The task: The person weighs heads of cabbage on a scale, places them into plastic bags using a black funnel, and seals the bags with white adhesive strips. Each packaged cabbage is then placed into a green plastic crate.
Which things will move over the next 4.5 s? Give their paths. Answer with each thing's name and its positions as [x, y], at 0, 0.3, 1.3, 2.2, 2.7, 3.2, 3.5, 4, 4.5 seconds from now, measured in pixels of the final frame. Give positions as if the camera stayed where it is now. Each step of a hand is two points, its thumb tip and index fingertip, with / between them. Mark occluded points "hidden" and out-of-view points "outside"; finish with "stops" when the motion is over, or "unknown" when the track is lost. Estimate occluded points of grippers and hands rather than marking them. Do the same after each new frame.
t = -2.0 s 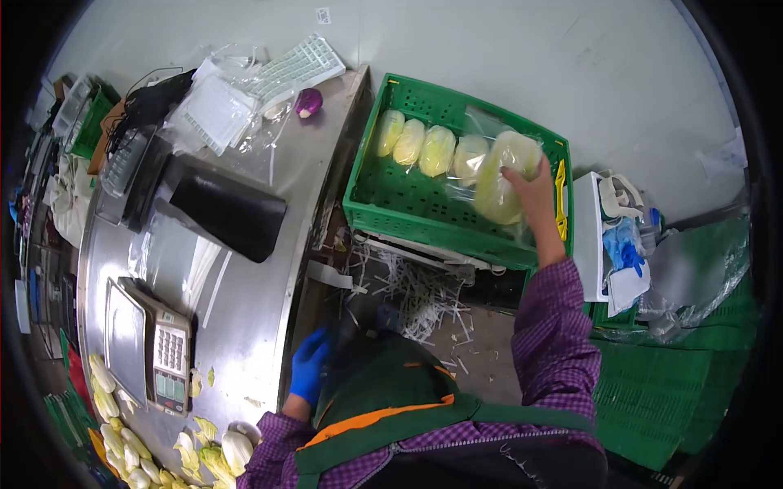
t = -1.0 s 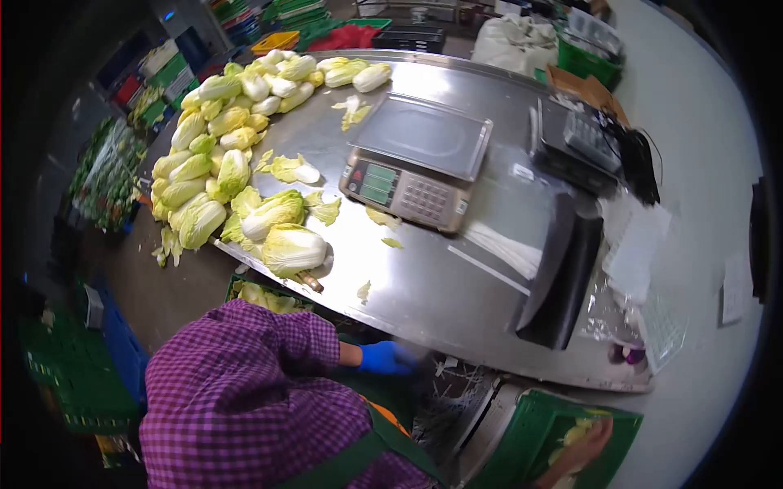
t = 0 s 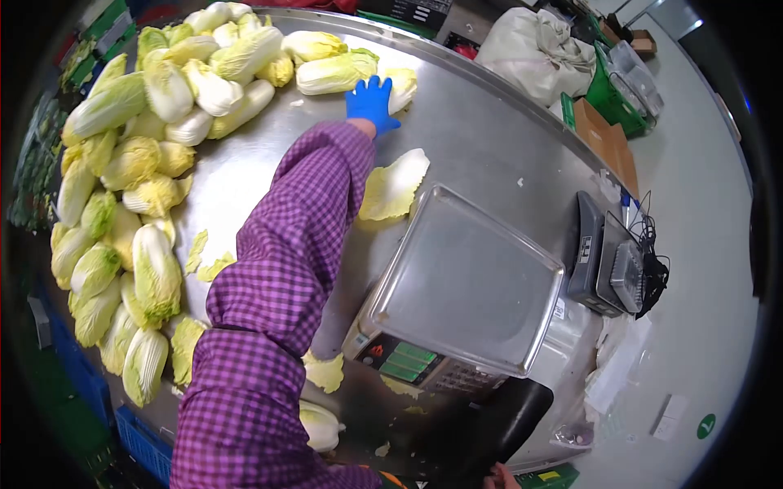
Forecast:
pale yellow cabbage: [396, 90] [381, 109] [494, 335] [518, 313] [543, 415] [479, 483] [472, 465] [508, 467] hidden
black funnel sheet: [495, 430] [495, 430] [495, 430] [502, 438] [480, 470] outside [461, 480] [488, 484] [486, 486]
clear plastic bag: hidden hidden hidden hidden hidden hidden hidden [542, 369] [536, 431]
left hand: [392, 119]/[389, 79] [380, 110]/[375, 109] [475, 323]/[491, 281] [511, 319]/[556, 264] [508, 429]/[558, 389] [477, 478]/[508, 470] [457, 469]/[453, 454] [533, 387]/[537, 374] [510, 453]/[515, 449]
right hand: [489, 480]/[499, 465] [513, 460]/[535, 453] [528, 391]/[537, 377] [519, 463]/[533, 449] outside/[523, 474] [491, 480]/[508, 464] [483, 481]/[507, 462] outside outside/[511, 488]

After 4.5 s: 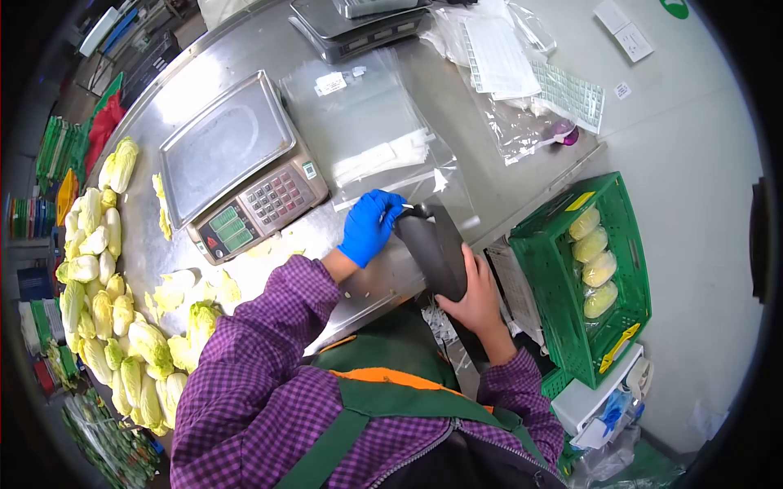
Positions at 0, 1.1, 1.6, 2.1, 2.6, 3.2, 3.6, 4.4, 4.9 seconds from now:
pale yellow cabbage: hidden hidden [368, 226] [370, 229] [390, 266] stops
black funnel sheet: [443, 267] [409, 273] [430, 249] [525, 267] [435, 112] stops
clear plastic bag: [391, 165] [380, 242] [326, 261] [359, 241] [402, 300] [411, 296] [410, 304] [406, 304] [396, 301]
left hand: [398, 209]/[400, 202] [364, 294]/[365, 291] [326, 290]/[304, 217] [367, 293]/[364, 249] [395, 378]/[394, 372] [402, 348]/[411, 351] [395, 352]/[403, 351] [388, 363]/[398, 363] [371, 352]/[377, 340]
right hand: [444, 297]/[469, 245] [441, 282]/[440, 284] [461, 259]/[448, 244] [598, 426]/[609, 419] [473, 314]/[499, 276] [445, 350]/[443, 332] [418, 375]/[411, 365] [455, 382]/[458, 376] [465, 311]/[453, 296]

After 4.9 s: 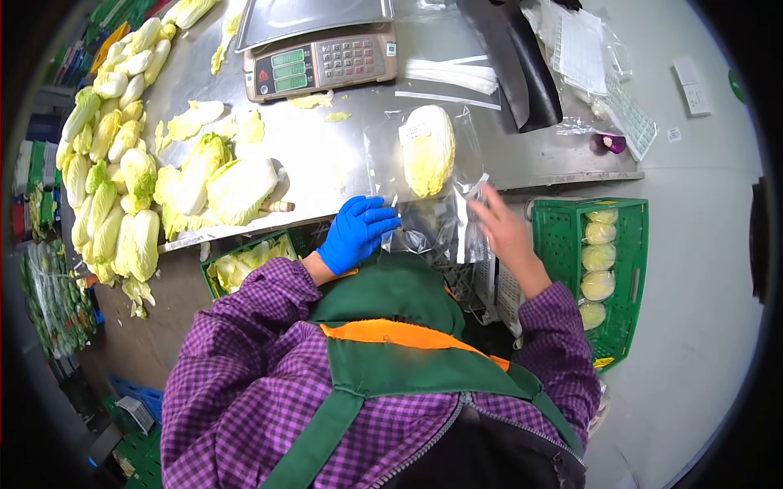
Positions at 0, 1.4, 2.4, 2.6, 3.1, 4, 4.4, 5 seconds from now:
pale yellow cabbage: [427, 150] [530, 171] [586, 337] [610, 334] hidden hidden hidden hidden
black funnel sheet: [514, 61] [514, 61] [514, 61] [514, 61] [512, 57] [426, 99] [436, 88] [436, 88]
clear plastic bag: [429, 181] [521, 165] [587, 337] [613, 334] hidden hidden hidden hidden
leafy green-white cabbage: [138, 175] [138, 175] [138, 175] [138, 175] [138, 175] [138, 156] [153, 103] [227, 120]
left hand: [379, 229]/[393, 214] [481, 185]/[488, 166] [506, 263]/[505, 252] [509, 265]/[508, 254] [442, 214]/[442, 199] [141, 146]/[129, 163] [141, 115]/[155, 103] [104, 188]/[112, 193]
right hand: [489, 224]/[486, 200] [531, 183]/[514, 167] [585, 338]/[579, 346] [600, 315]/[611, 321] [506, 108]/[517, 88] [325, 97]/[324, 79] [199, 64]/[216, 52] [230, 108]/[241, 89]

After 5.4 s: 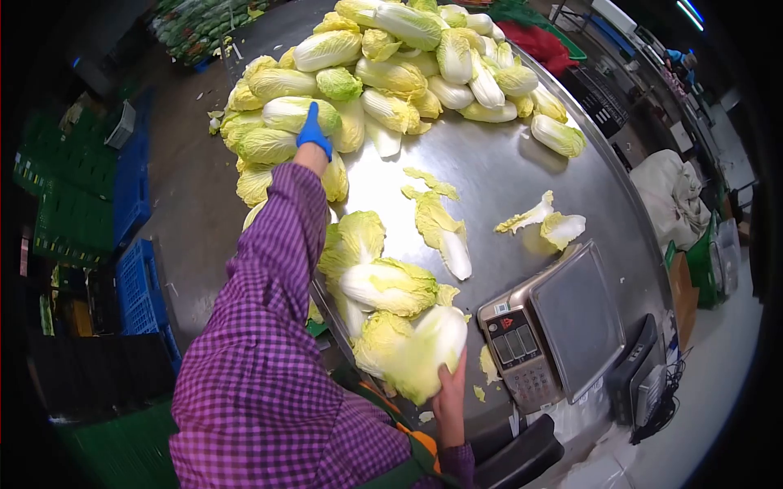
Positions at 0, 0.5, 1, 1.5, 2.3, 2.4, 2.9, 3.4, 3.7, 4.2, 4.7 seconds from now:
black funnel sheet: [520, 456] [520, 456] [520, 456] [494, 457] [498, 462] [497, 464] [476, 476] outside outside stops
leafy green-white cabbage: [428, 353] [413, 325] [421, 324] [429, 324] stops
round green cabbage: [301, 116] [458, 184] [590, 334] [586, 332] [593, 344] [600, 369] [517, 473] [517, 485] outside [495, 488] outside
clear plastic bag: hidden hidden hidden hidden hidden hidden [558, 471] [558, 471] [558, 471] [541, 479] [533, 474]
left hand: [317, 101]/[323, 116] [438, 191]/[448, 187] [571, 322]/[565, 321] [539, 293]/[542, 288] [596, 335]/[593, 307] [600, 354]/[594, 339] [512, 466]/[532, 446] [490, 487]/[481, 475] [487, 486]/[482, 475] [511, 457]/[511, 455] [502, 453]/[504, 452]
right hand: [441, 369]/[459, 343] [429, 349]/[444, 330] [498, 472]/[518, 471] outside/[499, 488] outside/[516, 485] outside/[514, 488] outside outside outside outside outside

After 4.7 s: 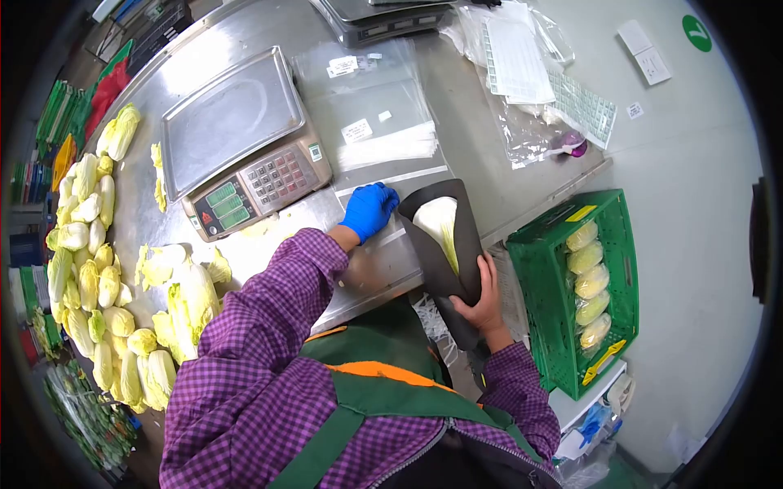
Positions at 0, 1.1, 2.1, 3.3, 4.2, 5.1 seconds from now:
black funnel sheet: [450, 263] [405, 241] [583, 273] [435, 103] stops
round green cabbage: [439, 230] [400, 199] hidden [382, 255] [382, 255] [377, 275]
clear plastic bag: [382, 183] [382, 144] [306, 236] [378, 349] [370, 331] [358, 311]
left hand: [393, 206]/[395, 202] [361, 195]/[365, 197] [381, 258]/[384, 206] [359, 340]/[369, 341] [356, 334]/[366, 339] [331, 285]/[314, 271]
right hand: [455, 296]/[483, 258] [437, 178]/[444, 173] [665, 430]/[694, 416] [373, 364]/[375, 358] [458, 377]/[460, 374] [430, 291]/[432, 306]

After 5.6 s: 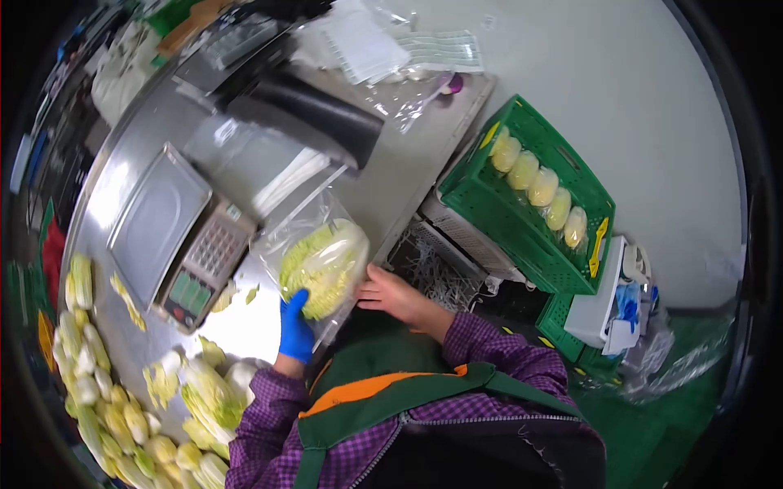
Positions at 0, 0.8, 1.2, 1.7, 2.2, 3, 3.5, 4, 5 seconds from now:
black funnel sheet: [306, 116] [306, 116] [306, 116] [306, 116] [278, 123] [258, 246] [266, 255] [303, 222] [222, 267]
round green cabbage: [324, 267] [483, 183] [483, 184] hidden hidden hidden hidden hidden hidden
clear plastic bag: [314, 263] [484, 182] [481, 185] hidden hidden hidden hidden hidden hidden
long yellow-green cabbage: hidden hidden hidden hidden outside outside [105, 360] [136, 253] [136, 253]
left hand: [306, 293]/[309, 271] [399, 245]/[395, 236] [396, 247]/[395, 239] [381, 279]/[377, 270] [262, 363]/[255, 355] outside [103, 384]/[105, 364] [140, 308]/[162, 288] [112, 393]/[111, 377]
right hand: [369, 266]/[357, 274] [484, 171]/[480, 176] [483, 193]/[480, 202] [479, 140]/[478, 133] [313, 160]/[306, 144] [262, 284]/[251, 267] [268, 307]/[252, 293] [359, 210]/[359, 176] [162, 287]/[152, 249]

